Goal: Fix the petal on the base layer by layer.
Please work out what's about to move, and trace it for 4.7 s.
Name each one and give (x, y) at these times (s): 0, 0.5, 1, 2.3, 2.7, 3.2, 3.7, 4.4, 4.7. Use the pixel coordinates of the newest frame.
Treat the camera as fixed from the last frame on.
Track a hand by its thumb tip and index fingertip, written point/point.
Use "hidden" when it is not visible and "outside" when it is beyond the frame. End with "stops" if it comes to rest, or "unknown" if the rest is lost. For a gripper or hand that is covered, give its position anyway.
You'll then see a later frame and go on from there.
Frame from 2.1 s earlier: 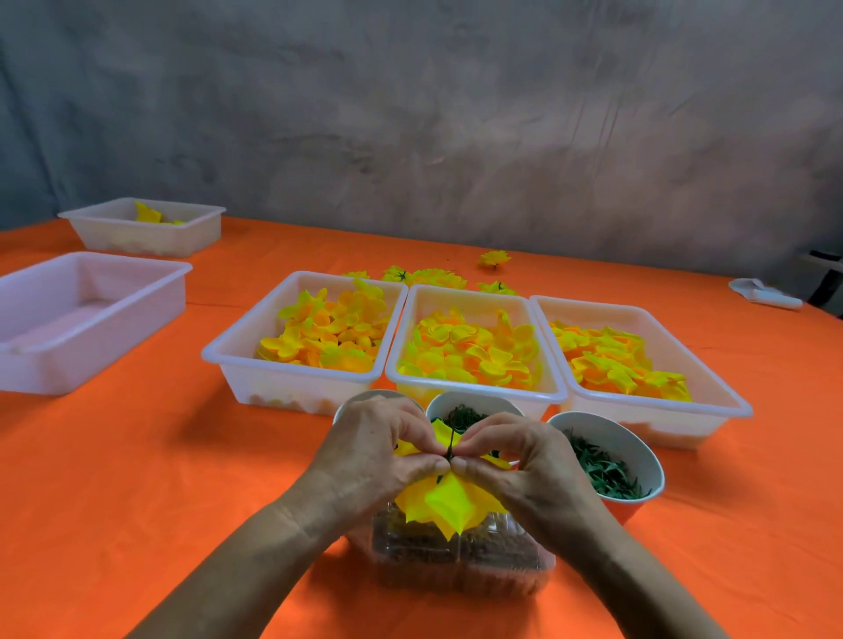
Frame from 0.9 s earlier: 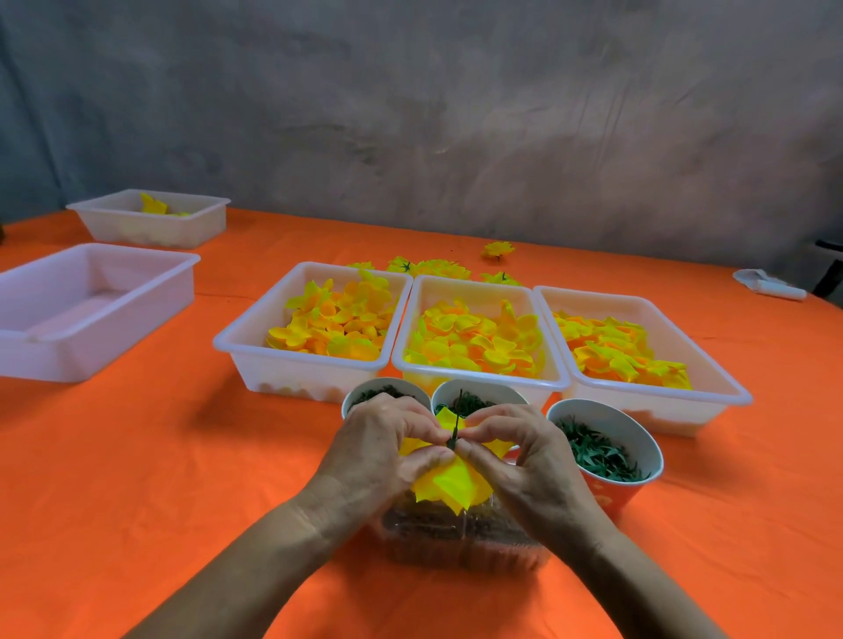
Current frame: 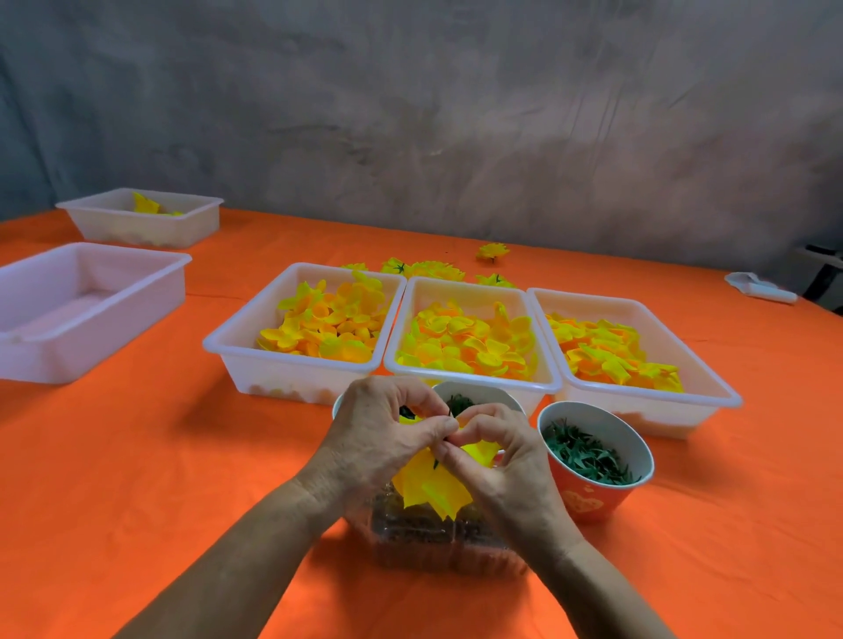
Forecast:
left hand: (456, 421)/(453, 421) (448, 445)/(444, 432) (447, 443)/(442, 437) (448, 441)/(445, 434) (444, 442)/(441, 440) (424, 435)/(435, 433) (440, 455)/(448, 431) (447, 447)/(442, 443) (443, 448)/(441, 444)
right hand: (429, 451)/(442, 454) (438, 452)/(442, 452) (439, 450)/(441, 448) (442, 453)/(438, 449) (439, 459)/(434, 451) (427, 446)/(432, 445) (428, 445)/(427, 440) (441, 458)/(439, 449) (442, 457)/(438, 449)

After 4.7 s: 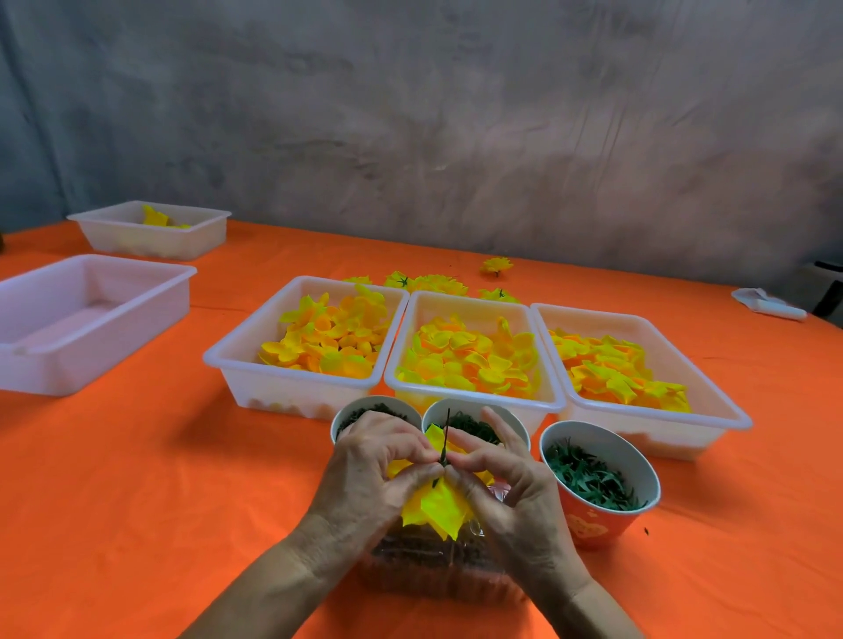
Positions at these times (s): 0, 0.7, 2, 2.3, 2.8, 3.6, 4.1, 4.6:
yellow artificial rose: (440, 490) (435, 490) (440, 429) (459, 381) (478, 380) (482, 383) stops
left hand: (442, 468)/(439, 465) (409, 449)/(414, 454) (418, 464)/(424, 455) (450, 429)/(455, 428) (456, 421)/(459, 419) (464, 416)/(468, 413) (453, 388)/(438, 369) (465, 365)/(452, 346)
right hand: (440, 478)/(436, 470) (424, 468)/(430, 472) (443, 390)/(436, 396) (464, 346)/(458, 349) (479, 373)/(471, 364) (485, 371)/(481, 367) (492, 366)/(487, 377) (493, 385)/(473, 379)

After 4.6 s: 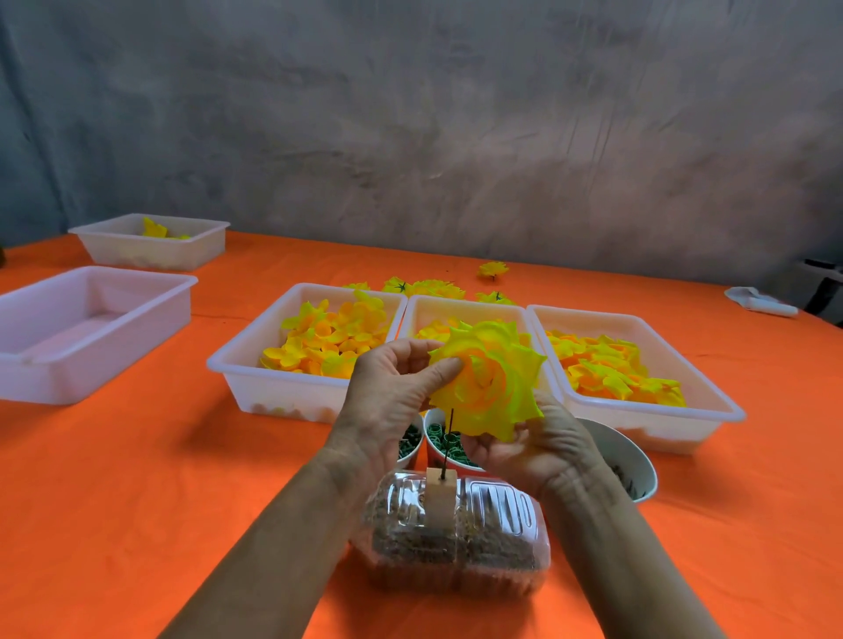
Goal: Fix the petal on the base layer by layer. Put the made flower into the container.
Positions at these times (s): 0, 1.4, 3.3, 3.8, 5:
left hand: (464, 361)/(451, 344) (444, 349)/(442, 345) (435, 382)/(437, 353) (446, 373)/(438, 351) (446, 372)/(436, 358)

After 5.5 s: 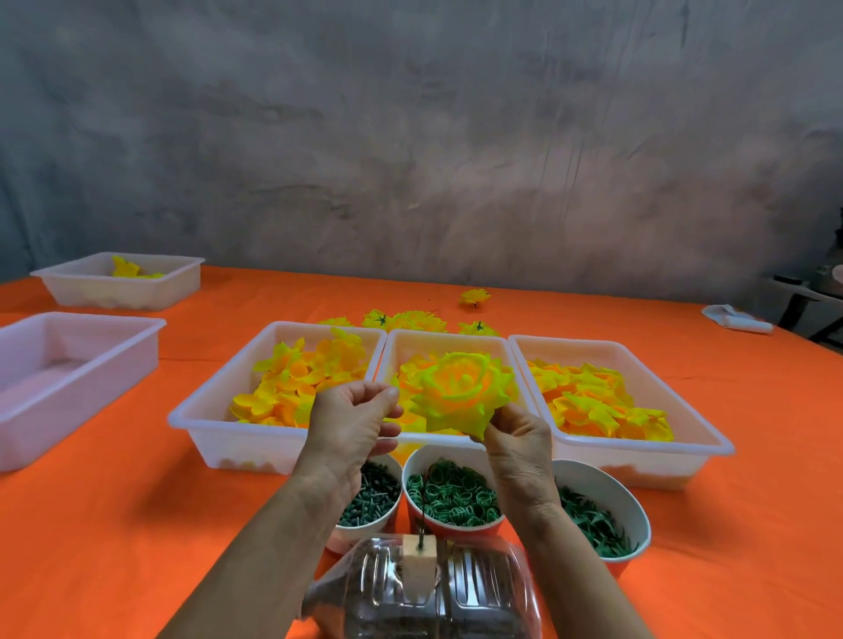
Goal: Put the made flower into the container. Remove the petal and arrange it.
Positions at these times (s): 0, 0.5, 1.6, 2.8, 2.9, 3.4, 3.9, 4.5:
yellow artificial rose: (458, 390) (474, 351) (447, 309) (449, 320) stops
left hand: (395, 386)/(397, 390) (406, 375)/(410, 380) (395, 370)/(403, 359) (316, 410)/(318, 376) (322, 423)/(324, 385) (304, 420)/(315, 401) (267, 397)/(293, 378) (315, 375)/(312, 373)
right hand: (460, 406)/(456, 403) (469, 373)/(469, 372) (442, 323)/(440, 317) (389, 377)/(382, 380) (383, 373)/(376, 375) (341, 389)/(326, 380) (335, 380)/(319, 379) (328, 376)/(326, 375)

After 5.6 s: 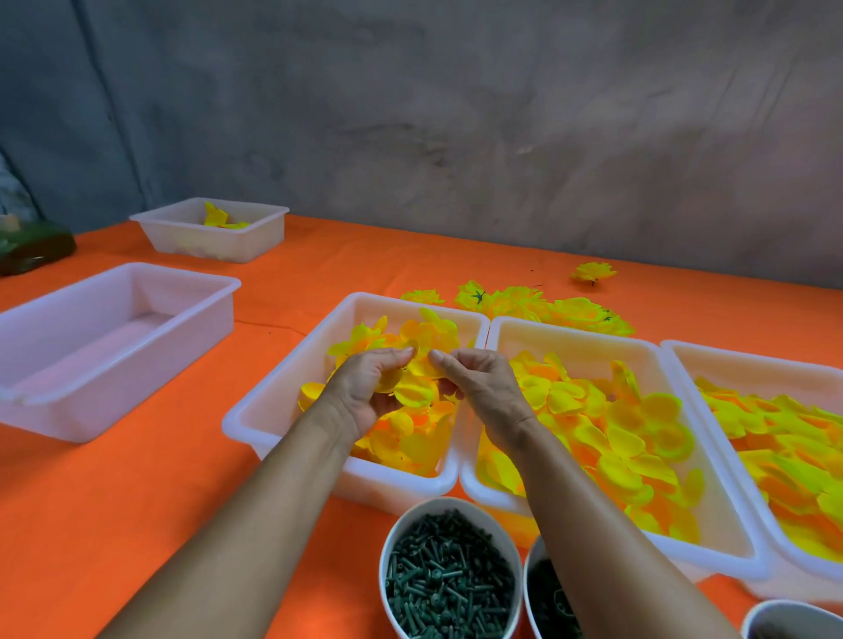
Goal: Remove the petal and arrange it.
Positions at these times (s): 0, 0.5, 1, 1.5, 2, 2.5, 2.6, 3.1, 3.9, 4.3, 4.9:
yellow fabric petal layer: (415, 374) (424, 353) (426, 369) (426, 377) (421, 367) (423, 380) (422, 379) (425, 358) (422, 351) (413, 352) (410, 360)
yellow fabric petal layer: (419, 374) (428, 353) (430, 369) (429, 377) (425, 367) (426, 380) (424, 379) (429, 358) stops
left hand: (416, 352)/(422, 352) (409, 351)/(398, 339) (430, 360)/(428, 353) (445, 367)/(437, 361) (417, 355)/(416, 352) (436, 357)/(422, 369) (426, 358)/(418, 365) (404, 352)/(404, 350) (424, 361)/(415, 349) (422, 363)/(414, 372) (428, 368)/(427, 357)
right hand: (431, 352)/(433, 379) (426, 363)/(434, 378) (433, 358)/(429, 368) (432, 357)/(441, 372) (431, 357)/(432, 369) (423, 364)/(427, 374) (426, 364)/(431, 371) (453, 366)/(454, 359) (444, 365)/(442, 358) (431, 366)/(431, 363) (435, 366)/(428, 374)

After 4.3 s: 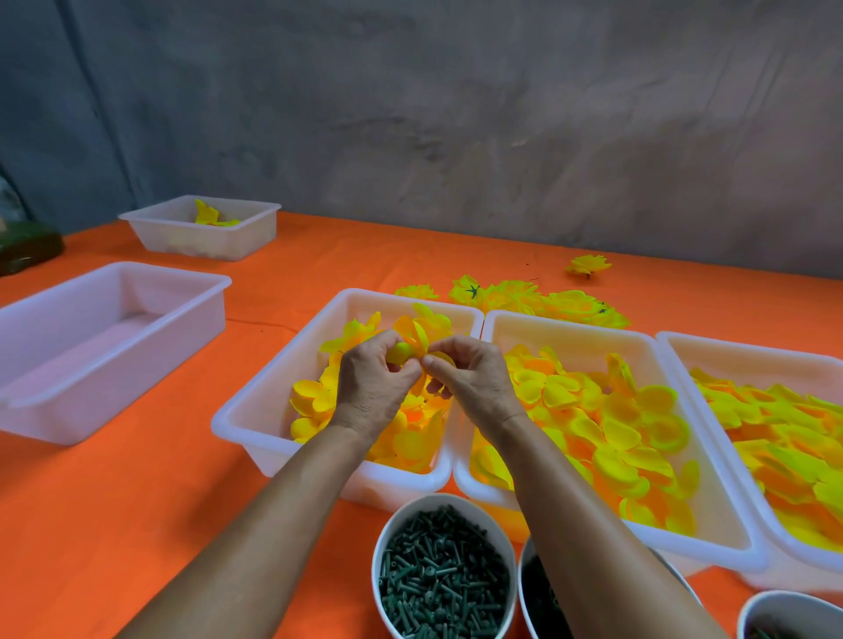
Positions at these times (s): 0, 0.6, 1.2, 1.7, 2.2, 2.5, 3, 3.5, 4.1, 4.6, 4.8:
yellow fabric petal layer: (406, 348) (403, 355) (380, 349) (378, 334) (372, 332) (348, 337) (366, 339) (407, 354) (411, 363) (420, 396) (411, 403)
yellow fabric petal layer: (418, 343) (420, 349) (423, 360) (429, 349) (438, 345) (451, 344) hidden hidden hidden hidden hidden
left hand: (415, 359)/(407, 367) (421, 363)/(420, 352) (391, 349)/(390, 352) (383, 338)/(380, 347) (376, 336)/(378, 336) (347, 342)/(350, 345) (362, 337)/(370, 334) (416, 355)/(411, 353) (403, 355)/(396, 355) (396, 385)/(396, 385) (391, 390)/(387, 390)
right hand: (424, 361)/(424, 358) (428, 362)/(421, 369) (435, 355)/(429, 362) (450, 353)/(443, 367) (452, 351)/(448, 361) (461, 356)/(454, 364) (400, 371)/(406, 375) (412, 334)/(413, 367) (418, 359)/(416, 363) (450, 368)/(447, 379) (504, 383)/(495, 396)

